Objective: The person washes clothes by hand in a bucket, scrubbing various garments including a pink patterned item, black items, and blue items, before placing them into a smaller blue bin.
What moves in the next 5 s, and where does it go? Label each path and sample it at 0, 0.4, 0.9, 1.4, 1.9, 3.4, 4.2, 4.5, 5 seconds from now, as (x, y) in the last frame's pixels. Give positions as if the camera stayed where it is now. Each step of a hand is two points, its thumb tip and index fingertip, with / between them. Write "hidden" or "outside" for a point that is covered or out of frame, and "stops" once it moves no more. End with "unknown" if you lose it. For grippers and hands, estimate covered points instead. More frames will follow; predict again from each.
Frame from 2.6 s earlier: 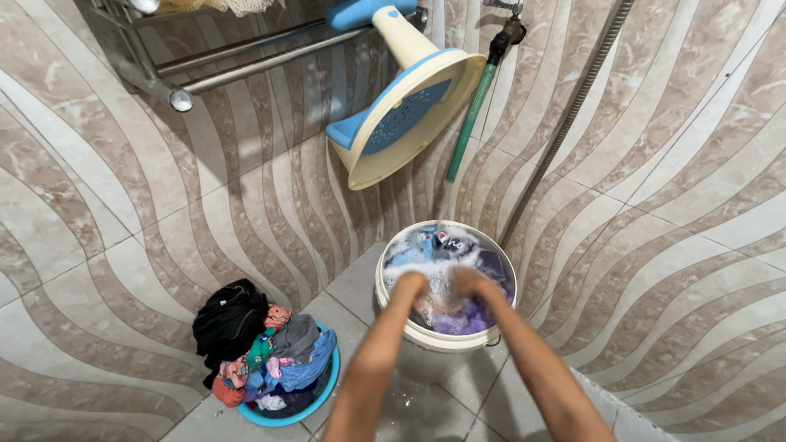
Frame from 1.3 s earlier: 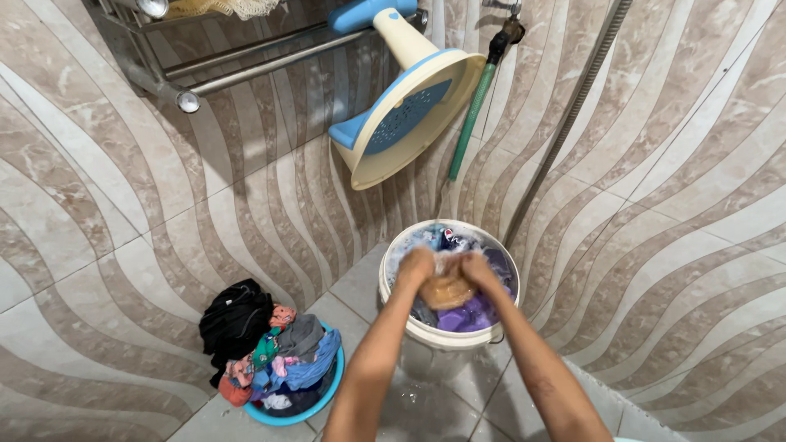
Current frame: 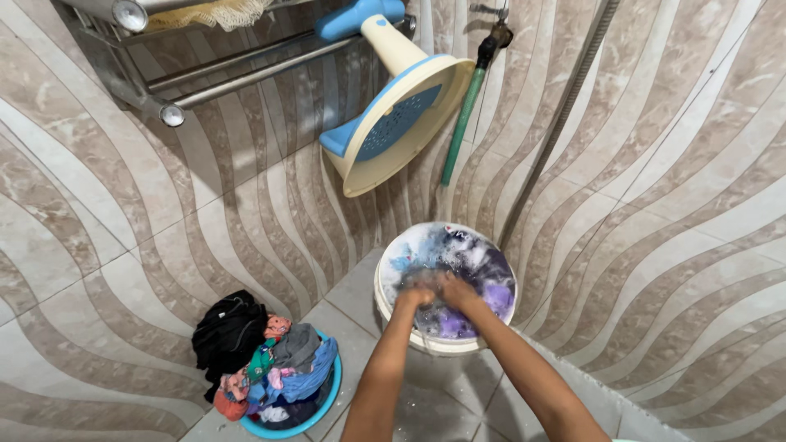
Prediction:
tan garment: (430, 287) (436, 263) (420, 254) (435, 285) (443, 243) (461, 246) (447, 276) (398, 270) (233, 306)
left hand: (436, 290)/(423, 280) (414, 253)/(415, 257) (429, 231)/(446, 238) (429, 295)/(422, 269) (447, 277)/(427, 242) (461, 254)/(460, 233) (489, 311)/(478, 302) (403, 294)/(396, 290) (219, 309)/(195, 312)
right hand: (434, 286)/(438, 279) (449, 237)/(444, 232) (415, 248)/(418, 241) (442, 290)/(443, 279) (445, 212)/(440, 211) (471, 238)/(452, 236) (420, 269)/(428, 273) (386, 262)/(395, 261) (247, 278)/(260, 265)

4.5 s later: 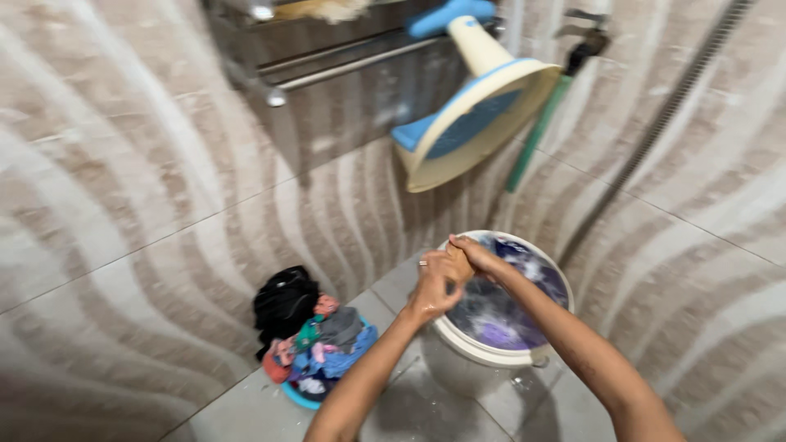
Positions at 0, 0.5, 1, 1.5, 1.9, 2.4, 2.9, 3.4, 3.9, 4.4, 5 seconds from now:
tan garment: (457, 264) (295, 272) (272, 287) (284, 293) stops
light blue patterned garment: (454, 256) (454, 256) (454, 256) (454, 256) (477, 273) (497, 269) (489, 272) (489, 256) (520, 253) (501, 286) (503, 276)
left hand: (458, 289)/(452, 283) (286, 272)/(265, 272) (289, 310)/(265, 292) (465, 294)/(460, 274) (472, 276)/(453, 260) (488, 237)/(478, 234) (464, 281)/(465, 279) (506, 216)/(503, 201) (513, 271)/(507, 268) (464, 224)/(470, 218) (508, 286)/(504, 281)
right hand: (444, 255)/(451, 255) (312, 249)/(324, 239) (302, 304)/(292, 283) (458, 254)/(455, 239) (479, 264)/(482, 258) (519, 218)/(518, 222) (494, 313)/(496, 301) (504, 255)/(505, 241) (550, 214)/(543, 216) (543, 252)/(544, 240) (543, 256)/(541, 246)

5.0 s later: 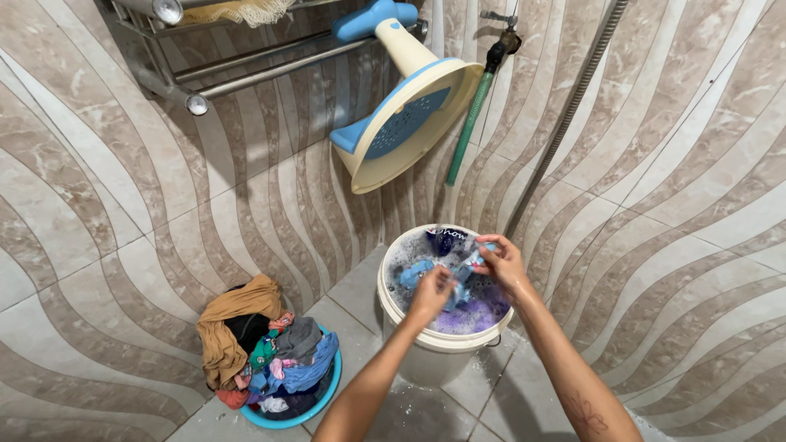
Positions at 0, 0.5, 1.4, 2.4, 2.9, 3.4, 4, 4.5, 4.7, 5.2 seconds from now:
light blue patterned garment: (450, 273) (454, 293) (446, 281) (436, 270) (451, 246) (443, 277) (442, 245) (445, 233) (427, 271) (440, 291)
left hand: (453, 282)/(450, 278) (422, 265)/(421, 263) (429, 271)/(432, 265) (399, 270)/(412, 235) (391, 264)/(398, 220) (429, 302)/(433, 284) (401, 213)/(401, 210) (413, 231)/(413, 207) (427, 286)/(423, 263) (430, 259)/(431, 253)
right hand: (481, 249)/(478, 241) (498, 297)/(499, 292) (468, 266)/(463, 259) (457, 290)/(458, 264) (507, 250)/(510, 224) (441, 300)/(435, 278) (491, 215)/(473, 211) (474, 220)/(466, 196) (456, 287)/(451, 262) (451, 276)/(452, 279)

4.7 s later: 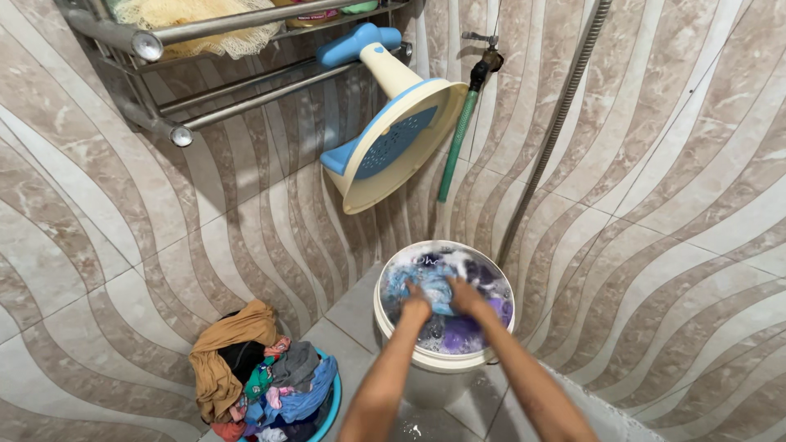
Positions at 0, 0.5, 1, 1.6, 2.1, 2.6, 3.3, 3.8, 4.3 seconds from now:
light blue patterned garment: (424, 290) (437, 309) (441, 275) (427, 298) (438, 268) (433, 277) (429, 273) (412, 257) (421, 306)
left hand: (424, 304)/(419, 281) (425, 277)/(426, 271) (428, 270)/(441, 276) (433, 315)/(427, 293) (408, 258)/(438, 271) (425, 261)/(423, 263) (410, 261)/(417, 273) (421, 251)/(426, 251) (427, 307)/(404, 288)
right hand: (453, 304)/(447, 279) (448, 293)/(449, 296) (452, 221)/(444, 214) (445, 318)/(443, 299) (446, 233)/(442, 236) (432, 262)/(439, 255) (434, 248)/(433, 245) (408, 249)/(414, 255) (432, 304)/(433, 293)

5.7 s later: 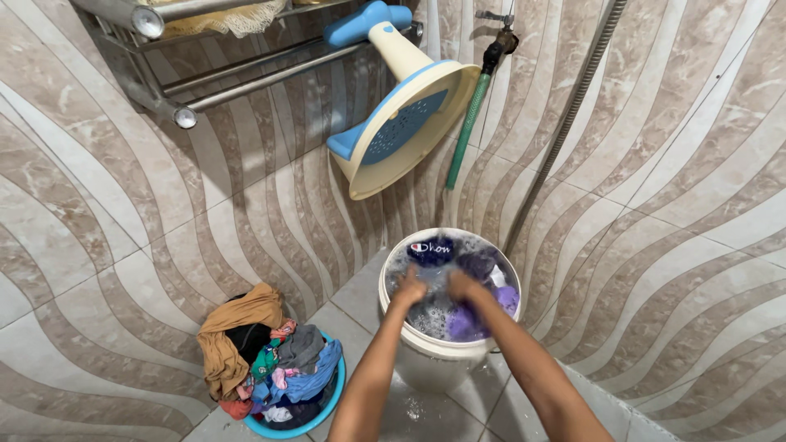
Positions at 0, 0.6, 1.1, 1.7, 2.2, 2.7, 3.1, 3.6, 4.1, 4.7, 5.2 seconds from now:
light blue patterned garment: (432, 282) (417, 241) (422, 274) (457, 227) (451, 261) (450, 256) (446, 253) (350, 267) (228, 322) (244, 321) (244, 321)
navy garment with white trim: (431, 250) (431, 250) (431, 250) (431, 250) (431, 250) (431, 250) (431, 250) (431, 250) (431, 250) (431, 250) (438, 271)
left hand: (428, 278)/(409, 264) (417, 230)/(427, 231) (421, 292)/(413, 265) (431, 247)/(414, 227) (430, 257)/(427, 262) (445, 245)/(439, 244) (444, 243)/(436, 237) (334, 258)/(315, 255) (212, 331)/(182, 327) (343, 300)/(339, 286) (416, 299)/(414, 280)
right hand: (439, 290)/(441, 279) (405, 228)/(413, 236) (434, 286)/(436, 275) (486, 215)/(484, 213) (446, 250)/(450, 245) (460, 242)/(452, 245) (455, 236)/(445, 236) (352, 256)/(361, 240) (228, 318)/(234, 301) (363, 249)/(359, 237) (435, 269)/(441, 263)

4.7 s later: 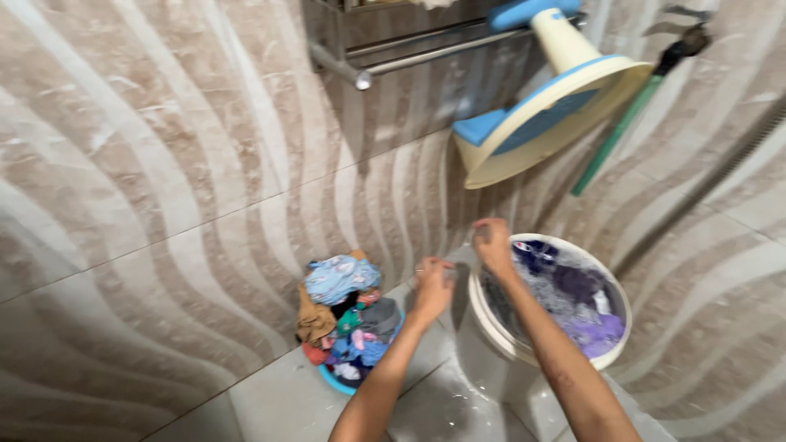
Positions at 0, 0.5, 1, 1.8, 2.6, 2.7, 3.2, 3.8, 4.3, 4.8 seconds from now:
navy garment with white trim: (533, 254) (543, 281) (559, 267) (532, 275) (567, 266) (552, 272) (575, 284) (569, 291) (580, 285) (545, 289)
left hand: (448, 282)/(447, 268) (519, 302)/(522, 283) (546, 247)/(567, 258) (515, 282)/(505, 279) (549, 251)/(557, 263) (560, 250)/(577, 260) (568, 260)/(559, 259) (586, 263)/(579, 256) (578, 262)/(590, 255) (535, 276)/(526, 272)
right hand: (478, 238)/(478, 226) (543, 278)/(550, 274) (569, 247)/(572, 243) (547, 322)/(538, 293) (588, 221)/(589, 211) (574, 236)/(574, 228) (601, 245)/(605, 237) (601, 267)/(597, 258) (607, 256)/(609, 250) (566, 303)/(563, 282)

